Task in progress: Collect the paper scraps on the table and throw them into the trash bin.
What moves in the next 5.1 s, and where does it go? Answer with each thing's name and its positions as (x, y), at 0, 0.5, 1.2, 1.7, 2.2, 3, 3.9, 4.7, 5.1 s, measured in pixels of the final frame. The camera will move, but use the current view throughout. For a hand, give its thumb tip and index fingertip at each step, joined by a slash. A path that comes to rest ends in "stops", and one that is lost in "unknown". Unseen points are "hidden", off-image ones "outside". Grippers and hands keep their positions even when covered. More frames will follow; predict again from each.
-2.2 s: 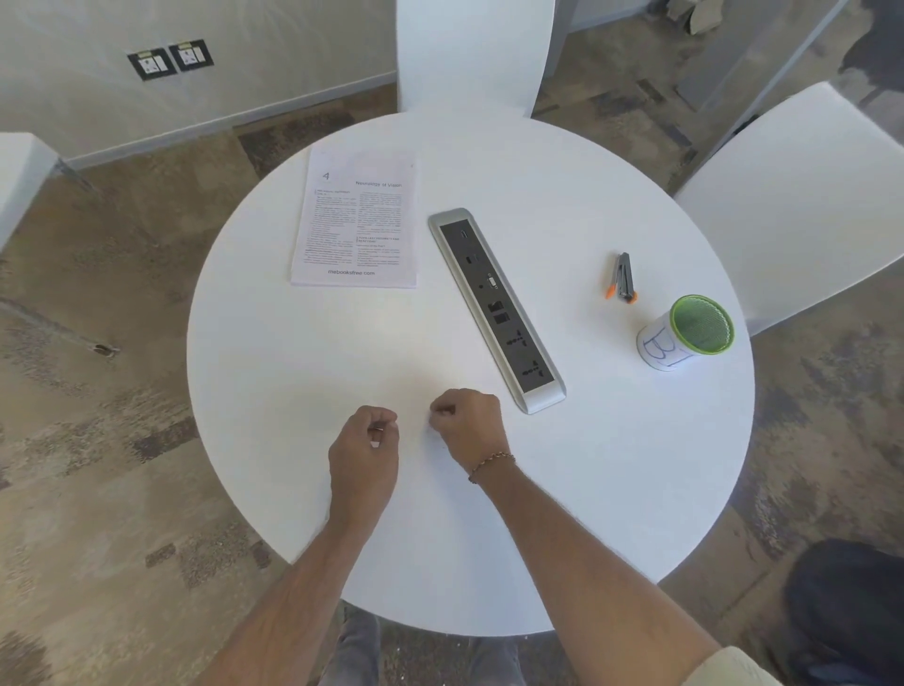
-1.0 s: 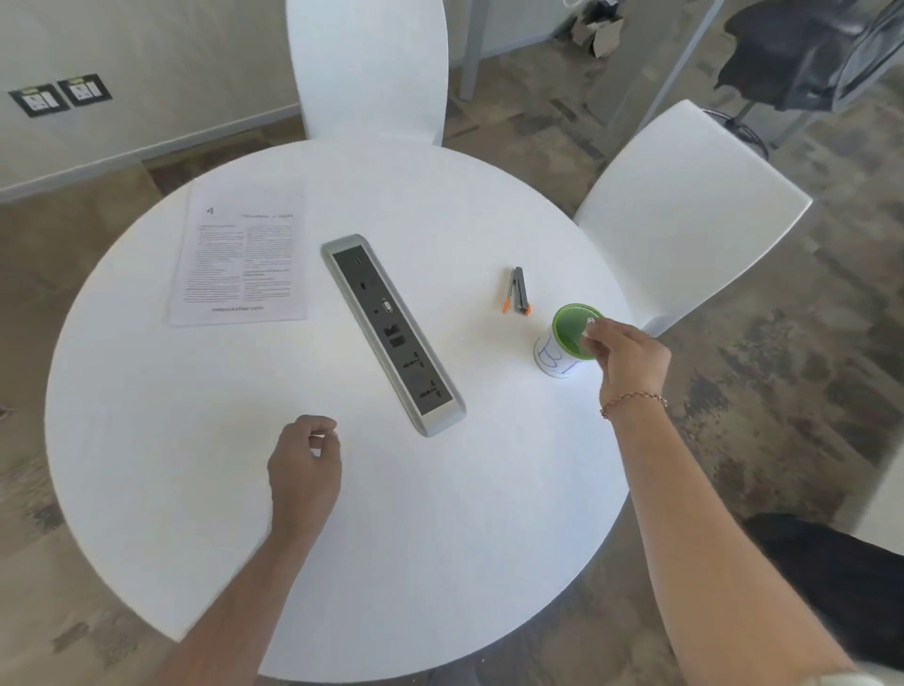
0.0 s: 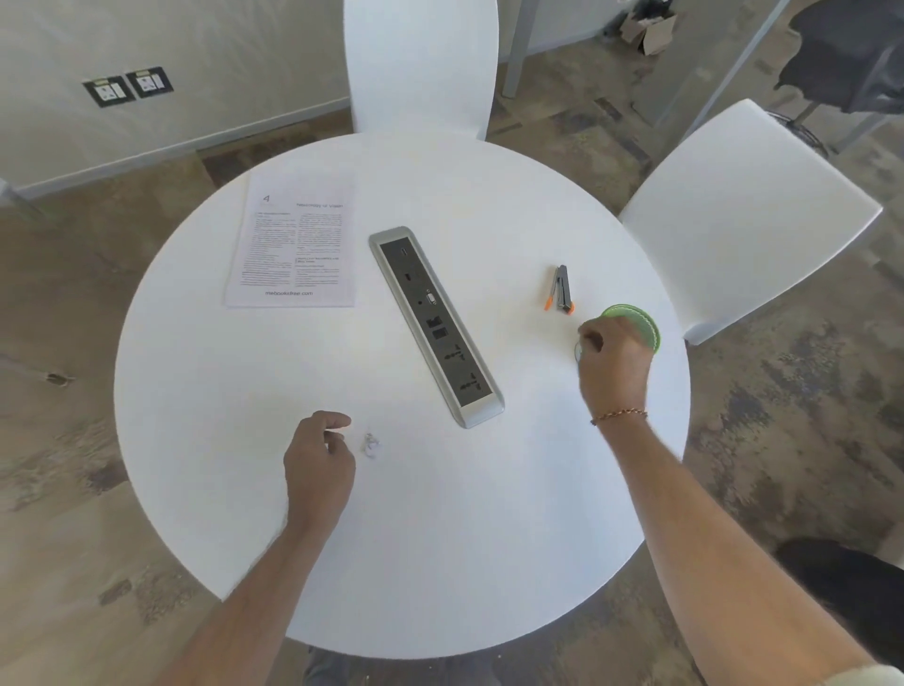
bunch of printed paper scraps: (370, 444) (370, 444) (374, 442) hidden hidden hidden (625, 339) hidden hidden
left hand: (325, 446)/(345, 425) (294, 462)/(310, 441) (281, 458)/(294, 437) (298, 453)/(311, 433) (310, 451)/(325, 433) (358, 428)/(375, 416) (430, 395)/(441, 385) (372, 410)/(384, 395) (316, 425)/(334, 407)
right hand: (600, 348)/(584, 342) (379, 462)/(363, 431) (399, 459)/(370, 440) (398, 458)/(376, 460) (383, 446)/(372, 450) (427, 431)/(424, 427) (642, 344)/(624, 331) (615, 337)/(611, 328) (421, 433)/(416, 423)

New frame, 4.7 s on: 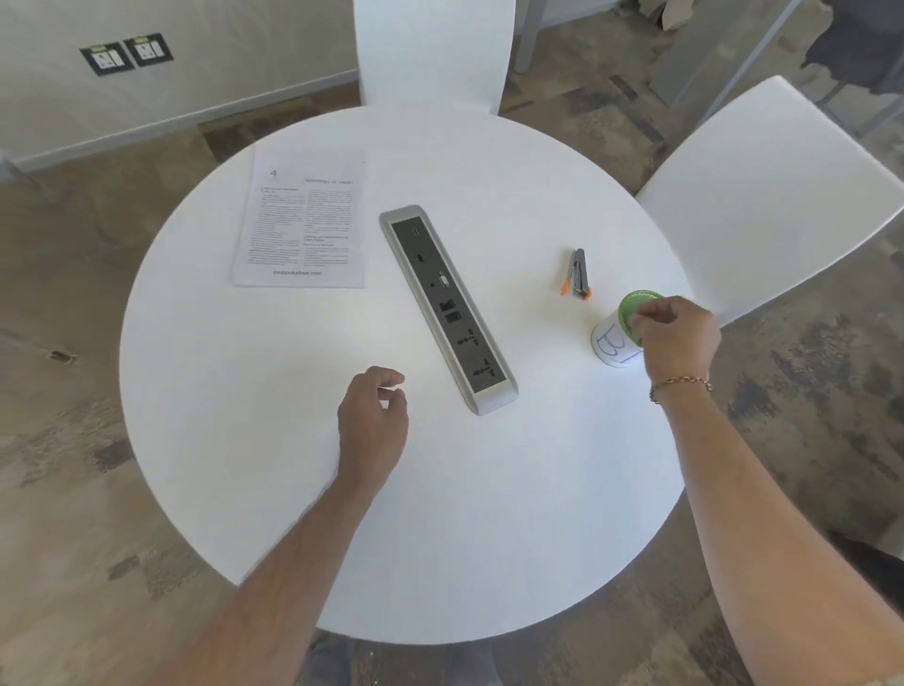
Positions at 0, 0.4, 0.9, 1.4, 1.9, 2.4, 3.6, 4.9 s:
tiny white paper scraps: hidden (389, 453) (389, 453) (389, 453) (389, 453) (389, 454) (420, 430) hidden
left hand: (385, 395)/(397, 380) (328, 408)/(346, 391) (298, 424)/(317, 402) (303, 427)/(322, 407) (315, 425)/(333, 406) (322, 424)/(341, 403) (335, 415)/(354, 397) (367, 398)/(383, 382)
right hand: (638, 324)/(634, 314) (435, 419)/(430, 409) (427, 447)/(411, 412) (417, 474)/(391, 436) (433, 475)/(392, 439) (405, 461)/(392, 459) (439, 429)/(425, 434) (673, 319)/(666, 326)

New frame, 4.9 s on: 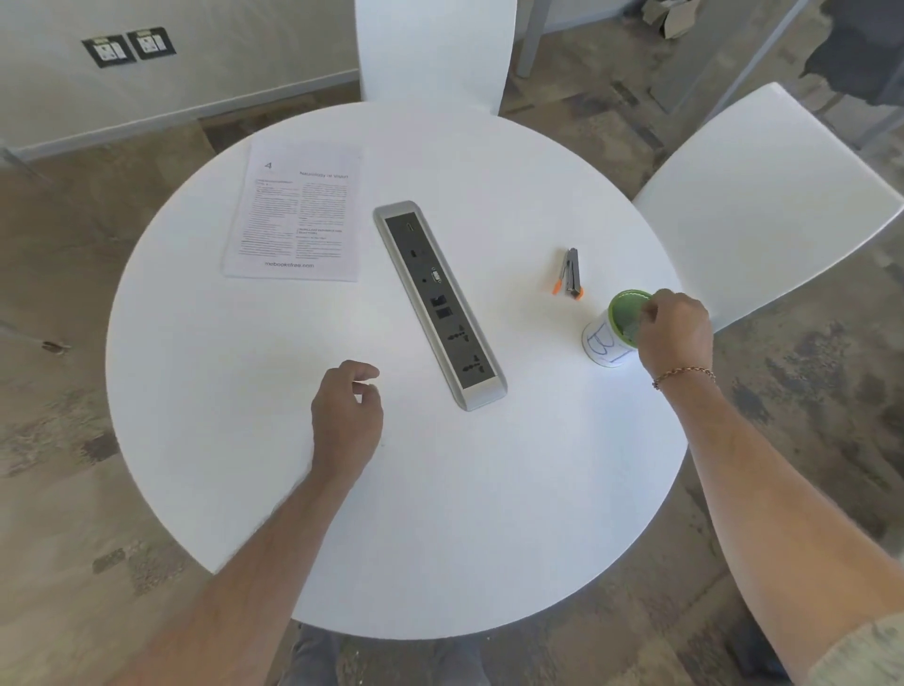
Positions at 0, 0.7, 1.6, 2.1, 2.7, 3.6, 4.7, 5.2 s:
left hand: (355, 389)/(372, 374) (321, 417)/(344, 396) (305, 420)/(330, 399) (307, 419)/(334, 397) (318, 414)/(339, 395) (314, 412)/(337, 394) (314, 410)/(337, 392) (348, 401)/(366, 385)
right hand: (664, 318)/(657, 325) (403, 443)/(392, 429) (403, 443)/(388, 445) (418, 455)/(393, 445) (397, 443)/(385, 446) (414, 445)/(402, 446) (472, 406)/(456, 399) (671, 312)/(659, 311)

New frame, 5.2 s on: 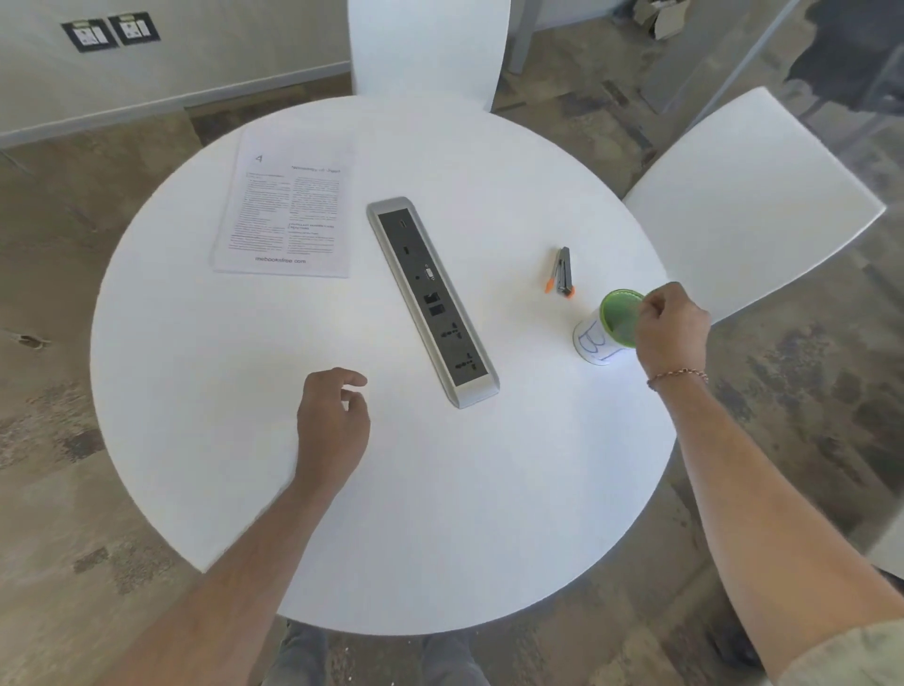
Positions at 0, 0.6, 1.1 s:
left hand: (342, 398)/(360, 381) (335, 396)/(352, 380) (307, 399)/(325, 381)

